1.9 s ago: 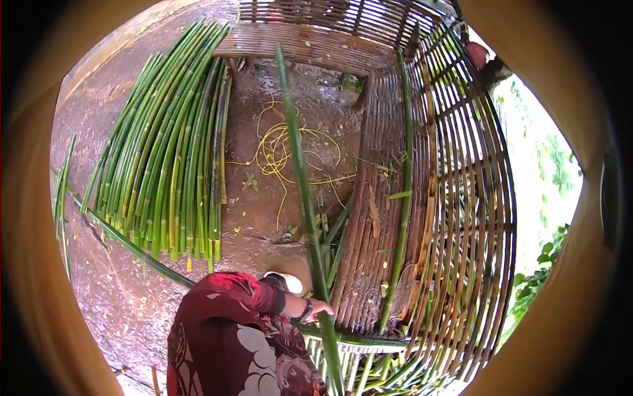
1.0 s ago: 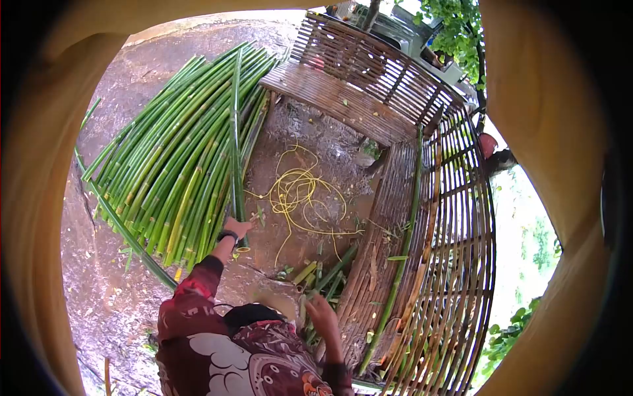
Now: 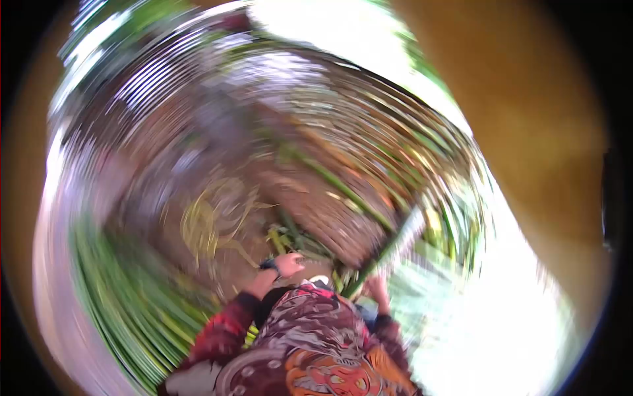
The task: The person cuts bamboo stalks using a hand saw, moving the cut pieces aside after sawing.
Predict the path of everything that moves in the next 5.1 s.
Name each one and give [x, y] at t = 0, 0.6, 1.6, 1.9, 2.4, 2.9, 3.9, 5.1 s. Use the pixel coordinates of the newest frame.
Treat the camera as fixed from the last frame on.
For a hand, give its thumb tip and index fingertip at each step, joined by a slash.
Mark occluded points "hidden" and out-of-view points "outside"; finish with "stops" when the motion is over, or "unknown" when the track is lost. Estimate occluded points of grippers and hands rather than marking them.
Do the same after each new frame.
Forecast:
long green bamboo stalk: hidden hidden hidden hidden hidden hidden [421, 326] [453, 334]
short green bamboo offcut: hidden [436, 311] [460, 281] hidden hidden hidden hidden hidden
left hand: [305, 270]/[301, 258] [372, 301]/[377, 297] [369, 304]/[370, 300] [367, 302]/[369, 299] [367, 302]/[368, 299] [368, 302]/[370, 298] [373, 301]/[373, 297] [411, 326]/[412, 318]
right hand: [364, 282]/[365, 280] [380, 322]/[375, 321] [429, 292]/[426, 294] [390, 319]/[394, 327] [390, 319]/[388, 327] [432, 297]/[432, 299] [395, 306]/[392, 310] [414, 355]/[405, 349]

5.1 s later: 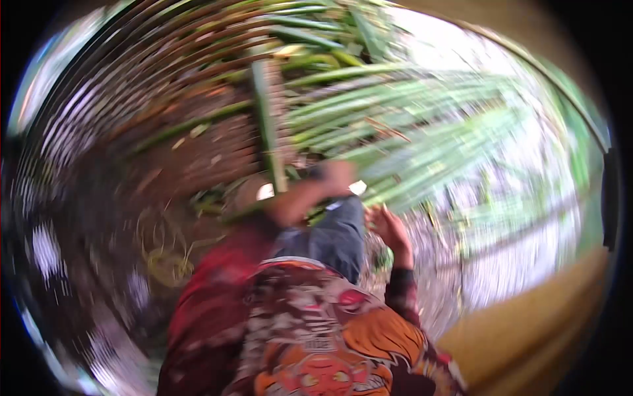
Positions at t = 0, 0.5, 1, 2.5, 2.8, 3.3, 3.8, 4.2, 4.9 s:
long green bamboo stalk: [410, 153] [356, 146] [252, 176] [209, 143] [210, 138] [234, 123] [224, 128] [223, 128] [259, 121]
metal bow saw: hidden hidden hidden [195, 104] [195, 104] [195, 104] [199, 105] [196, 108] [255, 117]
left hand: [348, 192]/[343, 179] [99, 290]/[84, 278] [281, 186]/[272, 160] [140, 172]/[141, 162] [135, 162]/[136, 160] [143, 162]/[143, 152] stops
right hand: [388, 206]/[375, 204] [417, 122]/[405, 124] [242, 217]/[230, 214] [347, 97]/[342, 100] [307, 111]/[313, 97] [313, 90]/[315, 101] [227, 97]/[221, 95] [220, 93]/[207, 92] [253, 146]/[261, 139]

